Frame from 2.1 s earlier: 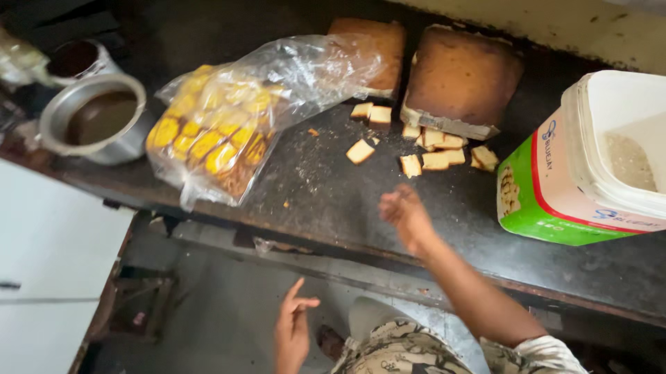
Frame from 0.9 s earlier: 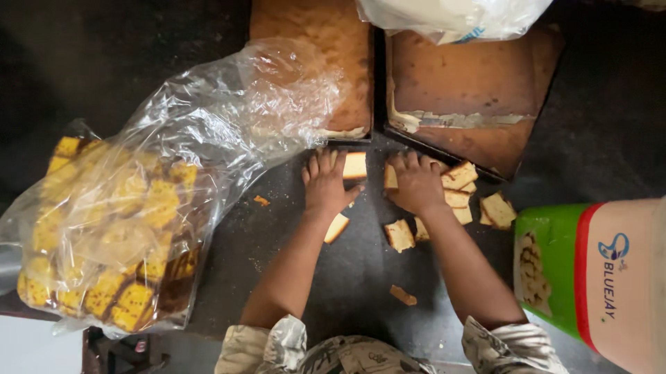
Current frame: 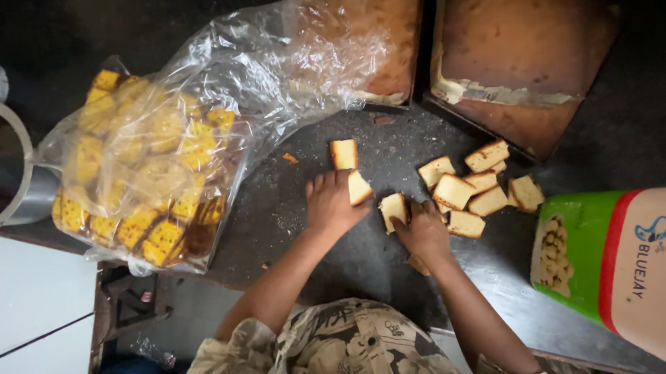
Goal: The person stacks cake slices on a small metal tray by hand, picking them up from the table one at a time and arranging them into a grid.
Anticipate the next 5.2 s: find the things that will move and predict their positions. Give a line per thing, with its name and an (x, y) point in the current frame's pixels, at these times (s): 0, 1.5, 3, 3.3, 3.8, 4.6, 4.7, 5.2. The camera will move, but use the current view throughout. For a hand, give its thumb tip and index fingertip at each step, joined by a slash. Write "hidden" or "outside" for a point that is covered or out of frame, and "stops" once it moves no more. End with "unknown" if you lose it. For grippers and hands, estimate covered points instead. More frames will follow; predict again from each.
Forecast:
small stack of dark-crusted cake slices: (358, 188) outside outside outside outside outside outside outside
pale cake slice with ragged edge: (393, 211) outside outside outside hidden hidden hidden hidden
left hand: (370, 201)/(349, 174) outside outside outside outside outside outside outside
right hand: (394, 220)/(411, 201) outside outside outside outside outside outside outside

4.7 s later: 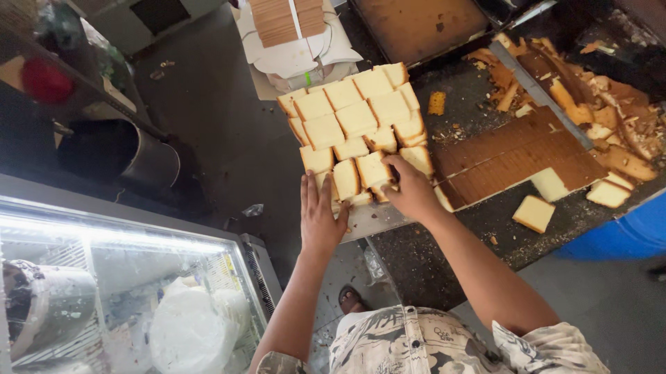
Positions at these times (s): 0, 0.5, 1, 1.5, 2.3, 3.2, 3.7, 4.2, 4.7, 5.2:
small stack of dark-crusted cake slices: (374, 170) (372, 169) (388, 149) hidden hidden hidden hidden hidden hidden hidden
left hand: (345, 203)/(326, 176) (350, 205)/(331, 174) (441, 272)/(430, 224) (566, 369)/(587, 325) outside outside outside outside outside outside
right hand: (383, 189)/(386, 161) (381, 197)/(380, 167) (444, 242)/(413, 219) (514, 319)/(501, 303) outside outside outside outside outside outside

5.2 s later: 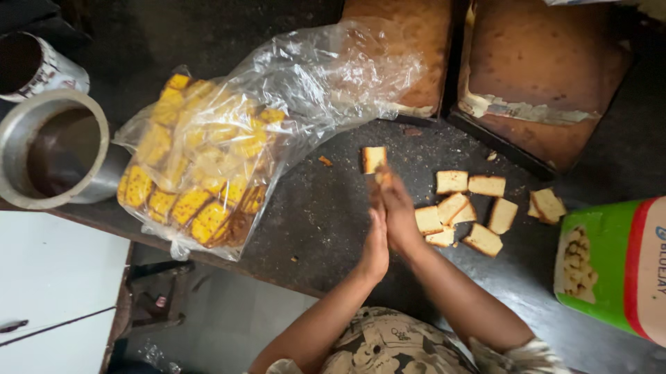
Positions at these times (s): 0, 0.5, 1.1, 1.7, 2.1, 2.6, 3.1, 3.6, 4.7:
narrow cake slice: (486, 185) (486, 185) (475, 173) (420, 203) (374, 228) (358, 235) (342, 243) (352, 223) (346, 188)
square cake slice: (452, 182) (452, 182) (452, 182) (452, 182) (452, 182) (452, 182) (438, 172) (418, 178) hidden
left hand: (366, 208)/(375, 184) (353, 181)/(357, 169) (353, 204)/(344, 194) (360, 204)/(379, 190) (355, 213)/(374, 199) (361, 207)/(348, 178) (337, 222)/(345, 222) (338, 206)/(344, 196) (340, 204)/(352, 185)
right hand: (382, 193)/(379, 174) (368, 187)/(358, 173) (473, 187)/(479, 165) (359, 227)/(369, 184) (359, 207)/(365, 165) (367, 215)/(372, 188) (434, 185)/(442, 155) (441, 174)/(418, 160) (349, 190)/(349, 167)

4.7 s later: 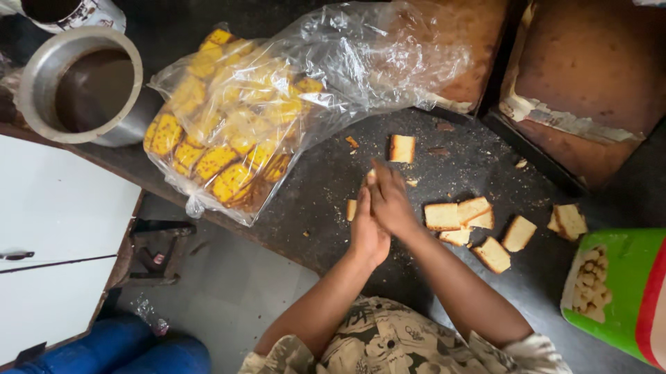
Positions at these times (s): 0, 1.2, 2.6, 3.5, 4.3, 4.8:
narrow cake slice: (371, 179) (282, 284) outside outside stops
rectangular cake slice: (442, 216) hidden hidden hidden (418, 207) (363, 333)
left hand: (362, 194)/(376, 178) (268, 310)/(249, 298) outside outside (300, 357)/(306, 327) (331, 284)/(336, 264)
right hand: (373, 182)/(376, 159) (294, 282)/(283, 270) outside outside (423, 205)/(441, 171) (333, 256)/(333, 227)

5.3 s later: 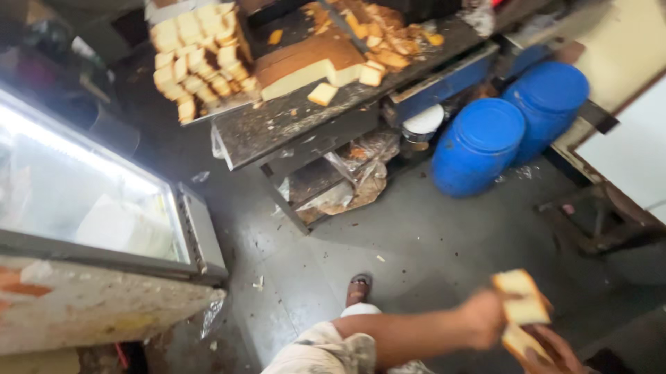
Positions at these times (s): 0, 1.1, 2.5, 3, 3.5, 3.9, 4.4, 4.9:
rectangular cake slice: (520, 296) (316, 43) (232, 26) (169, 54) (178, 52) (180, 45) (181, 24) hidden
rectangular cake slice: (523, 345) hidden (272, 17) (197, 63) (199, 60) hidden hidden hidden
left hand: (526, 293)/(542, 294) (311, 55)/(321, 48) (238, 35)/(231, 35) (186, 74)/(169, 66) (189, 71)/(184, 66) (187, 68)/(182, 62) (232, 29)/(211, 3) (379, 27)/(394, 25)
right hand: (553, 355)/(549, 346) (324, 62)/(325, 36) (271, 7)/(273, 2) (192, 53)/(197, 56) (205, 70)/(201, 63) (196, 63)/(194, 56) (228, 35)/(218, 48) (371, 77)/(382, 69)

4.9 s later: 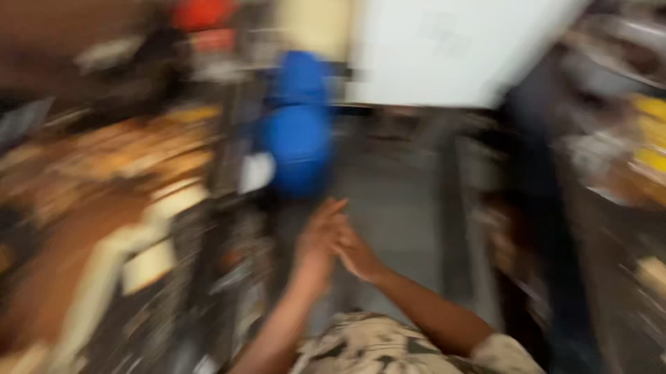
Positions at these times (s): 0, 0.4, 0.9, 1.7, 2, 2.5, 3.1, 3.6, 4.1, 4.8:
broken cake slice: hidden outside outside outside outside outside outside outside (424, 335) outside
oblong pale cake slice: hidden outside outside outside outside outside outside outside (430, 322) hidden
square pale cake slice: hidden outside outside outside outside hidden hidden (631, 339) (417, 367) outside
left hand: (334, 230)/(338, 208) (469, 256)/(473, 258) outside outside outside outside outside outside outside/(401, 366) outside
right hand: (336, 247)/(332, 226) (516, 299)/(547, 278) outside outside outside outside outside outside (448, 348)/(434, 331) outside/(164, 368)

